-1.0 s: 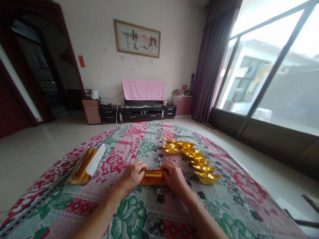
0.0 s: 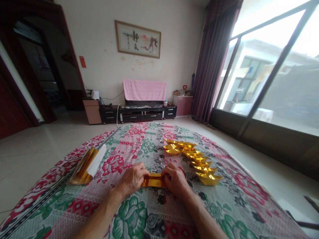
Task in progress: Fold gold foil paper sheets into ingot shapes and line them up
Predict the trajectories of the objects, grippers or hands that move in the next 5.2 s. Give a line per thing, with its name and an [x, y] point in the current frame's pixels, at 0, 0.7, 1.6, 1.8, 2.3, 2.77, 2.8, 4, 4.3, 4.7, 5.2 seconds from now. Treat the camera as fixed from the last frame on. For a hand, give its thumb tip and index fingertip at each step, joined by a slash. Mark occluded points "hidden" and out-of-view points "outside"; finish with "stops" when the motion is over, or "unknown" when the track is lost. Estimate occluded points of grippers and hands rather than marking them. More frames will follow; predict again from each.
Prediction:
right hand: [168, 176]/[162, 177] [168, 175]/[164, 177] [166, 172]/[165, 177] [166, 173]/[165, 177] [166, 174]/[164, 177] [166, 175]/[162, 176] [166, 175]/[162, 176] [163, 172]/[162, 179] [162, 175]/[162, 177] [161, 175]/[159, 175] [159, 176]/[154, 178]

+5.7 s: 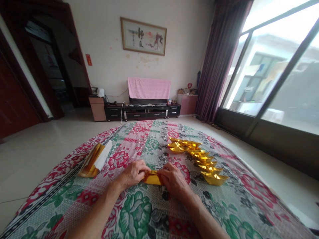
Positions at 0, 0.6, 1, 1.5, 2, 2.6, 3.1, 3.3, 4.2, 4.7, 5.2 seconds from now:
left hand: [143, 172]/[152, 172] [143, 172]/[150, 173] [143, 172]/[150, 175] [142, 171]/[150, 171] [142, 171]/[149, 172] [143, 168]/[146, 166] [144, 169]/[147, 170] [144, 169]/[147, 170] [143, 168]/[147, 169] [143, 168]/[146, 170] [142, 169]/[147, 173]
right hand: [162, 174]/[157, 176] [161, 175]/[157, 176] [160, 174]/[158, 178] [160, 178]/[156, 178] [160, 179]/[154, 178] stops

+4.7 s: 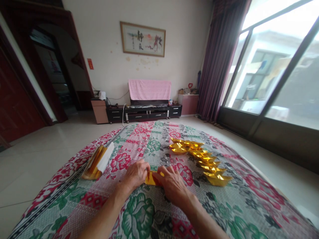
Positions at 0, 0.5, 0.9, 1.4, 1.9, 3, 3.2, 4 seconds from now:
gold foil sheet with white back: [152, 179] [152, 179] [152, 180] [152, 180] [152, 178] [156, 179] [157, 180] [161, 179]
left hand: [145, 170]/[149, 172] [145, 171]/[149, 174] [152, 169]/[149, 173] [152, 169]/[148, 172] [146, 168]/[143, 169] [153, 170]/[154, 173] stops
right hand: [163, 182]/[154, 179] [163, 183]/[154, 179] [165, 184]/[155, 179] [164, 183]/[155, 179] [164, 183]/[155, 179] [163, 183]/[157, 177] [164, 182]/[159, 179] [175, 179]/[169, 177]

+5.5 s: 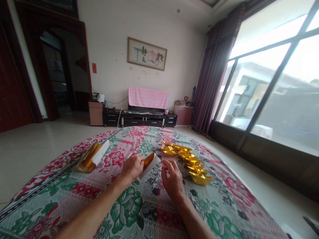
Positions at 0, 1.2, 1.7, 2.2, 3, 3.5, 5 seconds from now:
gold foil sheet with white back: [149, 165] [158, 169] [158, 169] [155, 177] [156, 178] [156, 172] [157, 172]
left hand: [143, 161]/[143, 164] [153, 165]/[156, 172] [156, 170]/[158, 167] [149, 173]/[154, 159] [153, 174]/[156, 177] [151, 174]/[156, 177] [156, 177]/[158, 175]
right hand: [165, 168]/[160, 162] [157, 169]/[158, 168] [158, 169]/[158, 167] [166, 171]/[165, 159] [169, 173]/[161, 170] [167, 171]/[164, 167] [166, 171]/[164, 166]

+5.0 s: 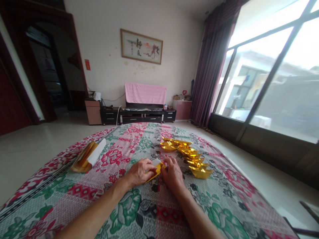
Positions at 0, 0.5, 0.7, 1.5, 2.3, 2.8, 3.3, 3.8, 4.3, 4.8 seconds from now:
gold foil sheet with white back: [156, 169] [156, 168] [156, 168] [153, 170] [150, 169] stops
left hand: [155, 173]/[158, 171] [153, 178]/[157, 174] [152, 179]/[157, 174] [149, 184]/[154, 176] [144, 182]/[146, 180] [140, 177]/[144, 180] [139, 175]/[144, 179] [138, 175]/[143, 179] [142, 175]/[142, 178] [142, 174]/[142, 177]
right hand: [165, 167]/[163, 162] [160, 170]/[163, 170] [159, 171]/[163, 170] [159, 171]/[155, 172] [154, 182]/[146, 179] [150, 178]/[147, 180] [147, 179]/[147, 181] [149, 174]/[150, 179] [151, 174]/[152, 178] [151, 171]/[151, 176]

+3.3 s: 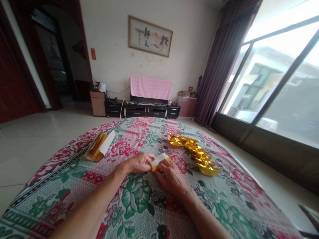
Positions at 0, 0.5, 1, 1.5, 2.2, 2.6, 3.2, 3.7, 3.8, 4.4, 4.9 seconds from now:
right hand: [157, 172]/[156, 174] [159, 168]/[159, 172] [159, 168]/[160, 172] [160, 165]/[160, 169] stops

